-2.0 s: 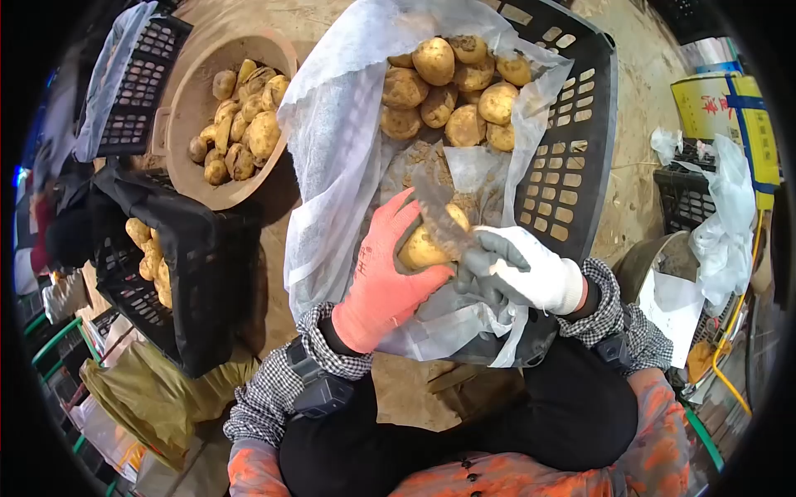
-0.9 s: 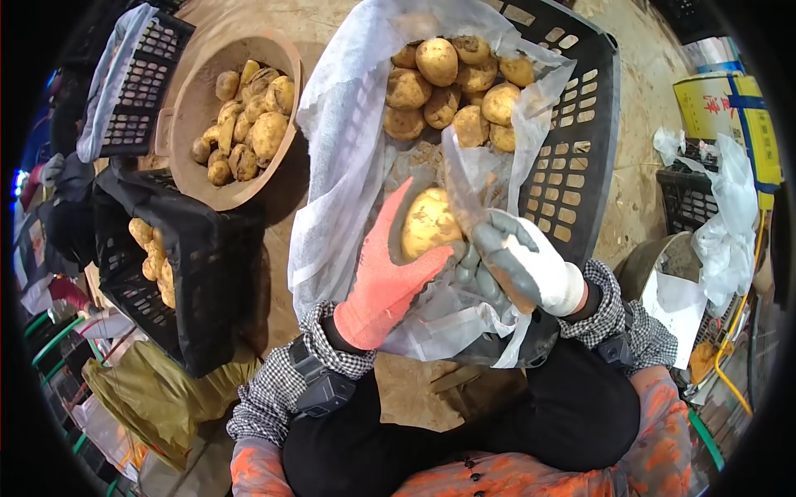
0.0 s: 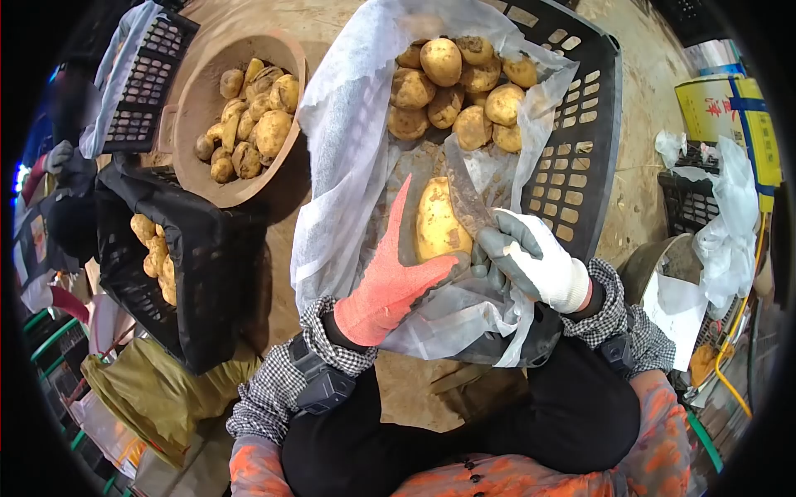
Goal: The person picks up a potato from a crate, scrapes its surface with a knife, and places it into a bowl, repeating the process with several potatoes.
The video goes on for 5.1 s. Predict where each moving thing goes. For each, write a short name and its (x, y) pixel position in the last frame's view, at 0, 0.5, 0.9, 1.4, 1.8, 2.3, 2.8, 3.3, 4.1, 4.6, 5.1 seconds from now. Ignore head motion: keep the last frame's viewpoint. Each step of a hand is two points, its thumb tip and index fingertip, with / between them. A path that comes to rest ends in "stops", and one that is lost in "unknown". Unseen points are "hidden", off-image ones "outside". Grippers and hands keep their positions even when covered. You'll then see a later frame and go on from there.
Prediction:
knife with wooden handle: (479, 221) (521, 268) (603, 212) (602, 194) (595, 178) (554, 184) (541, 193) (571, 181) (587, 187) (541, 210) (525, 218)
yellow potato: (442, 222) (444, 226) (197, 253) hidden hidden hidden hidden hidden hidden hidden hidden
oblong yellow potato with mud patch: (442, 61) (442, 61) (442, 61) (442, 61) (445, 58) (489, 200) (491, 215) (505, 218) (505, 222) (499, 218) (489, 239)
left hand: (455, 261)/(423, 173) (456, 251)/(418, 171) (208, 268)/(170, 237) (406, 176)/(403, 120) (459, 76)/(435, 37) (492, 239)/(465, 158) (500, 261)/(474, 173) (506, 263)/(497, 184) (502, 260)/(499, 196) (503, 256)/(483, 164) (492, 279)/(495, 193)
right hand: (488, 251)/(479, 253) (517, 237)/(509, 250) (613, 194)/(584, 207) (622, 178)/(589, 195) (593, 188)/(572, 204) (553, 205)/(537, 172) (533, 213)/(517, 173) (547, 213)/(543, 175) (583, 215)/(564, 172) (550, 209)/(532, 231) (528, 239)/(518, 247)

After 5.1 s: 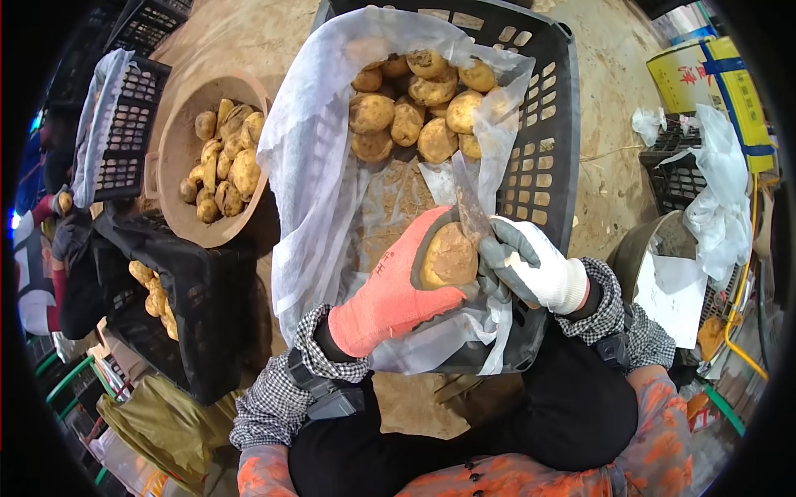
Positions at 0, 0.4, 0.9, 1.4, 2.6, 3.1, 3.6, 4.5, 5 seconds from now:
knife with wooden handle: (480, 231) (493, 217) (485, 220) (479, 233) (553, 186) (545, 189) (465, 232) (436, 265) (481, 217)
oblong yellow potato with mud patch: (448, 256) (442, 232) (441, 231) (434, 249) hidden hidden hidden hidden hidden
large yellow potato: (371, 112) (371, 112) (371, 112) (371, 112) (370, 106) (456, 187) (410, 229) (422, 212) (418, 208)
left hand: (453, 295)/(450, 210) (462, 275)/(434, 185) (453, 268)/(430, 180) (424, 219)/(439, 189) (368, 143)/(390, 109) (425, 170)/(435, 157) (449, 289)/(428, 214) (437, 272)/(425, 212) (428, 246)/(415, 196)
right hand: (483, 252)/(478, 260) (501, 230)/(484, 235) (489, 237)/(485, 254) (485, 257)/(469, 253) (554, 198)/(533, 214) (545, 206)/(530, 211) (476, 270)/(465, 240) (465, 285)/(452, 252) (480, 253)/(463, 236)

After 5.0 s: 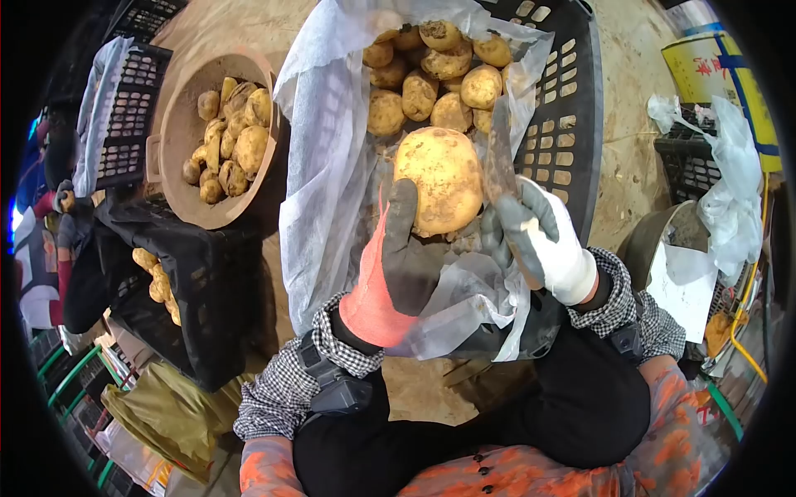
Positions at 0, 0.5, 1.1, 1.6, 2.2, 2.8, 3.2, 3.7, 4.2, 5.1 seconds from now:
knife with wooden handle: (504, 193) (497, 198) (477, 213) (470, 222) (487, 211) (466, 215) (474, 209) (470, 211) (503, 192) (514, 203)
large yellow potato: (438, 180) (437, 187) (448, 216) (449, 217) (446, 204) (439, 195) (437, 197) (438, 198) (439, 193) (441, 211)
left hand: (447, 222)/(433, 169) (439, 208)/(433, 168) (456, 263)/(435, 175) (468, 267)/(454, 178) (455, 234)/(439, 165) (463, 241)/(441, 174) (445, 213)/(437, 166) (449, 222)/(444, 174) (435, 214)/(418, 163) (439, 245)/(436, 189)
right hand: (502, 232)/(483, 213) (500, 232)/(491, 224) (490, 253)/(474, 220) (490, 257)/(472, 226) (493, 246)/(474, 237) (491, 253)/(482, 222) (485, 259)/(471, 225) (490, 251)/(484, 209) (498, 234)/(490, 218) (514, 206)/(509, 223)

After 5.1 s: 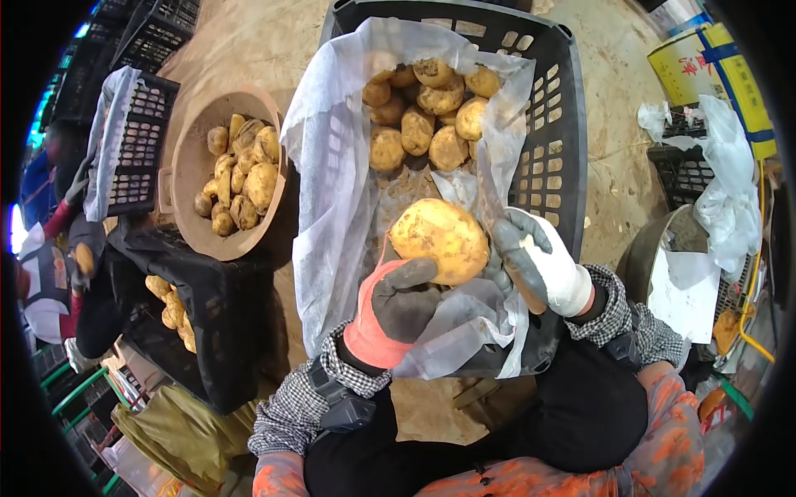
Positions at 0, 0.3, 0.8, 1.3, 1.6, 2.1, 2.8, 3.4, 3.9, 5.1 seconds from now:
knife with wooden handle: (502, 230) (486, 241) (508, 228) (481, 243) (489, 260) (564, 217) (574, 191) (501, 246) (483, 257) (507, 230)
large yellow potato: (439, 241) (433, 239) (454, 252) (446, 256) (440, 258) (163, 319) hidden hidden hidden hidden
round muddy potato: (433, 71) (433, 71) (433, 71) (433, 71) (433, 71) (433, 71) (429, 65) (456, 251) (440, 251) (453, 240)
left hand: (438, 273)/(434, 221) (425, 265)/(425, 224) (452, 266)/(443, 220) (448, 275)/(444, 212) (454, 286)/(443, 215) (165, 317)/(164, 286) (451, 71)/(410, 49) (470, 278)/(454, 212) (449, 262)/(442, 218) (463, 266)/(437, 198)
right hand: (502, 233)/(500, 248) (502, 271)/(494, 245) (515, 247)/(493, 235) (493, 256)/(494, 272) (504, 260)/(487, 263) (583, 176)/(559, 198) (589, 174)/(563, 205) (506, 255)/(501, 272) (483, 270)/(480, 281) (509, 236)/(498, 249)

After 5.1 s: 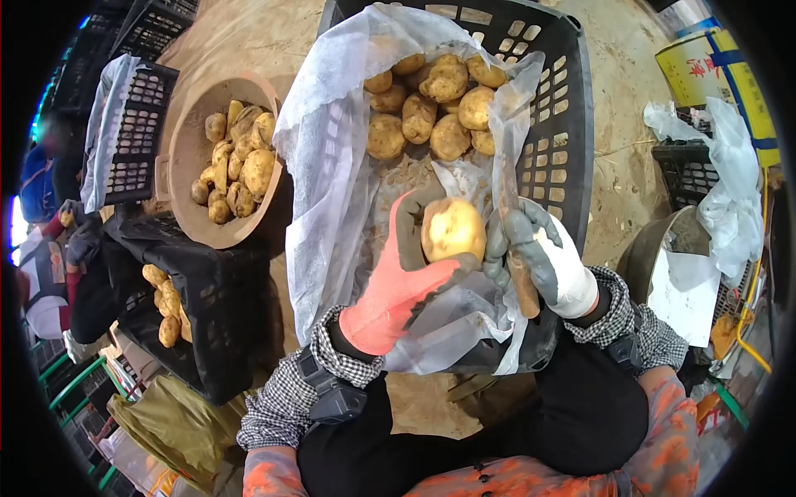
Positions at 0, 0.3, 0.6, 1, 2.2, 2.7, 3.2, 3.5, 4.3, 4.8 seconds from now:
knife with wooden handle: (510, 224) (526, 222) (484, 231) (463, 250) (497, 227) (497, 223) (496, 220) (529, 207) (564, 196) (584, 190)
round muddy potato: (453, 232) (461, 234) (445, 236) (448, 243) (441, 227) (444, 229) (444, 233) (428, 225) (252, 283) hidden
left hand: (463, 260)/(437, 188) (465, 268)/(443, 194) (460, 270)/(437, 195) (454, 269)/(439, 198) (430, 230)/(453, 209) (458, 265)/(428, 194) (466, 273)/(441, 190) (424, 237)/(438, 192) (275, 330)/(293, 248) (368, 174)/(390, 125)
right hand: (512, 230)/(499, 243) (529, 208)/(514, 240) (491, 261)/(490, 263) (478, 276)/(482, 271) (495, 231)/(495, 252) (511, 230)/(488, 231) (491, 227)/(484, 243) (547, 228)/(515, 240) (509, 262)/(513, 246) (602, 170)/(568, 203)

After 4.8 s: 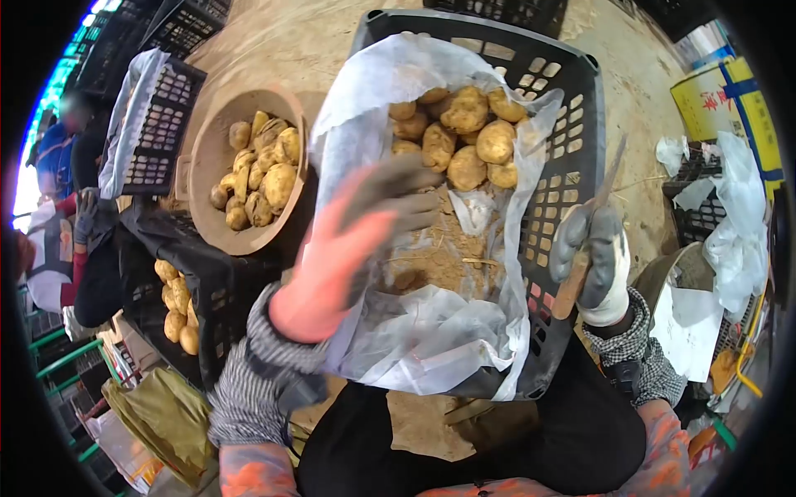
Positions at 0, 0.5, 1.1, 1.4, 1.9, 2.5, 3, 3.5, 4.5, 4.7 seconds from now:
knife with wooden handle: (590, 230) (594, 221) (585, 240) (589, 226) (584, 253) (521, 257) (523, 265) (475, 289) (494, 245) (510, 239)
round yellow potato: (506, 106) hidden hidden hidden (525, 131) (463, 252) (454, 269) (452, 270) (452, 277) (461, 281)
left hand: (392, 206)/(413, 159) (519, 121)/(499, 98) (501, 167)/(500, 129) (529, 131)/(515, 101) (521, 142)/(516, 110) (471, 295)/(451, 209) (438, 264)/(468, 246) (452, 284)/(445, 237) (465, 305)/(436, 233) (463, 302)/(442, 237)
right hand: (607, 211)/(573, 241) (603, 244)/(565, 252) (599, 244)/(572, 253) (590, 234)/(564, 251) (607, 221)/(574, 257) (522, 268)/(505, 266) (517, 252)/(509, 278) (501, 310)/(488, 303) (479, 273)/(492, 230) (505, 249)/(496, 226)

